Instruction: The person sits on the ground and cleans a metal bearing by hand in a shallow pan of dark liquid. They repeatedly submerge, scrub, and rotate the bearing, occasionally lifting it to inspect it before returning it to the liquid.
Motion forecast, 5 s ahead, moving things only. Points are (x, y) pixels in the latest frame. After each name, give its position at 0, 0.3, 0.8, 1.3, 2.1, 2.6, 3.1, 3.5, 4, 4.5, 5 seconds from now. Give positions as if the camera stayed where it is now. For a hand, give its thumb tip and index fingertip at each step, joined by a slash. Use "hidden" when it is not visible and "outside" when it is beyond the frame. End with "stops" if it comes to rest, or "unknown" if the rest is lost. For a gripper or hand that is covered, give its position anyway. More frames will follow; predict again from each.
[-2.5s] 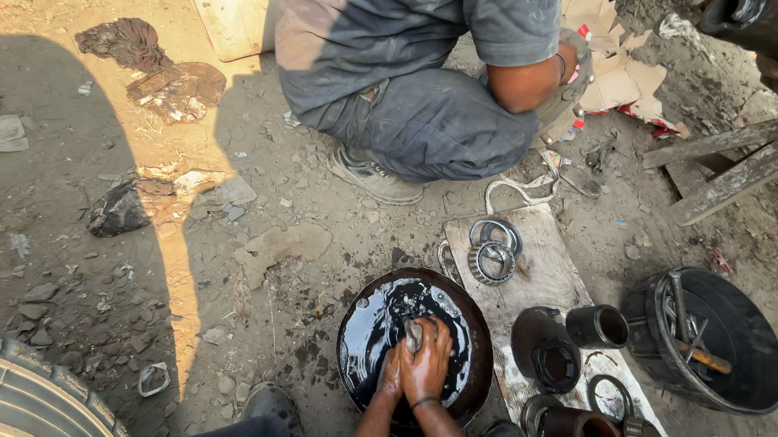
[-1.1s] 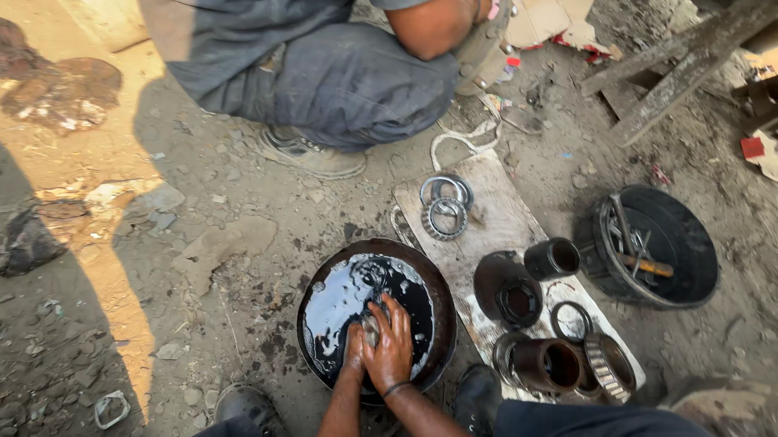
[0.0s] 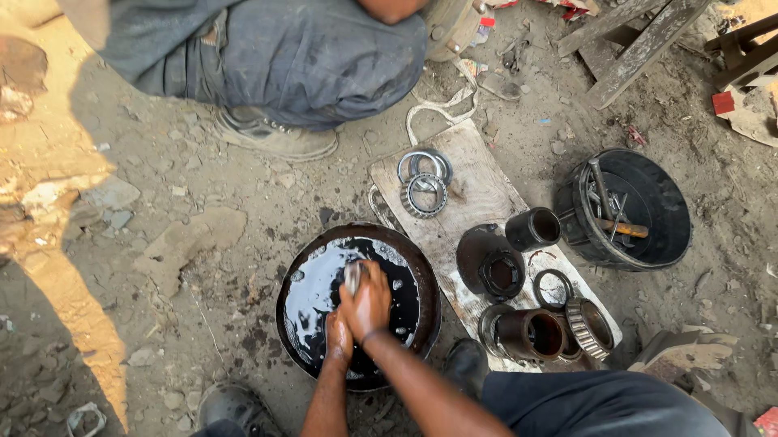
steel tapered roller bearing: hidden hidden (337, 303) (344, 306) (349, 310) (345, 302) (351, 296) (354, 298) (353, 300) stops
small oily gray rag: (353, 278) (353, 289) (373, 274) (380, 289) (326, 294) (363, 322) (369, 323) (378, 300) (381, 320) (374, 323) (373, 330)
left hand: (344, 302)/(359, 310) (345, 300)/(362, 302) (306, 297)/(334, 305) (306, 290)/(328, 305) (310, 294)/(325, 311) (307, 294)/(327, 301) (314, 294)/(321, 301) (317, 293)/(324, 302) (317, 292)/(320, 310) (311, 296)/(326, 303) (311, 296)/(325, 306)
right hand: (344, 290)/(349, 274) (351, 294)/(354, 277) (369, 288)/(375, 262) (381, 290)/(371, 280) (326, 296)/(320, 291) (376, 302)/(383, 295) (392, 298)/(401, 296) (385, 307)/(385, 289) (382, 295)/(380, 289) (377, 294)/(374, 289) (373, 302)/(376, 297)

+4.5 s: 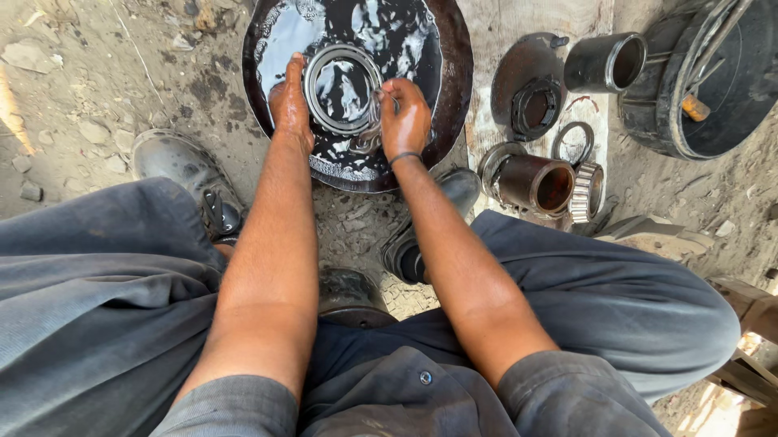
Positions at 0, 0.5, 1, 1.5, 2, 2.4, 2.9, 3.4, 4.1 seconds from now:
steel tapered roller bearing: (343, 90) (345, 91) (340, 91) (340, 92) (334, 93) (338, 94) (336, 94) (329, 94) (331, 110)
small oily gray rag: (371, 127) (366, 135) (363, 136) (367, 134) (354, 139) (363, 137) (368, 124) (363, 96) (355, 125)
left hand: (298, 54)/(311, 75) (297, 53)/(310, 78) (292, 57)/(305, 85) (292, 56)/(304, 86) (288, 55)/(300, 80) (290, 57)/(298, 89) (287, 62)/(300, 94) (275, 65)/(291, 91) (277, 80)/(286, 96)
right hand: (388, 92)/(387, 84) (377, 100)/(383, 95) (376, 105)/(380, 101) (375, 94)/(379, 85) (371, 103)/(373, 94) (376, 101)/(382, 96) (370, 85)/(376, 81) (342, 55)/(349, 46) (347, 78)/(350, 74)

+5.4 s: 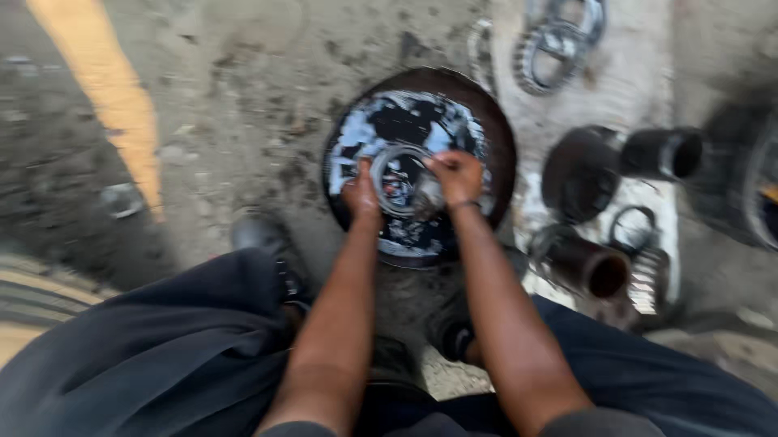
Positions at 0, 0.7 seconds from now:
right hand: (427, 164)/(435, 161) (418, 151)/(424, 147)

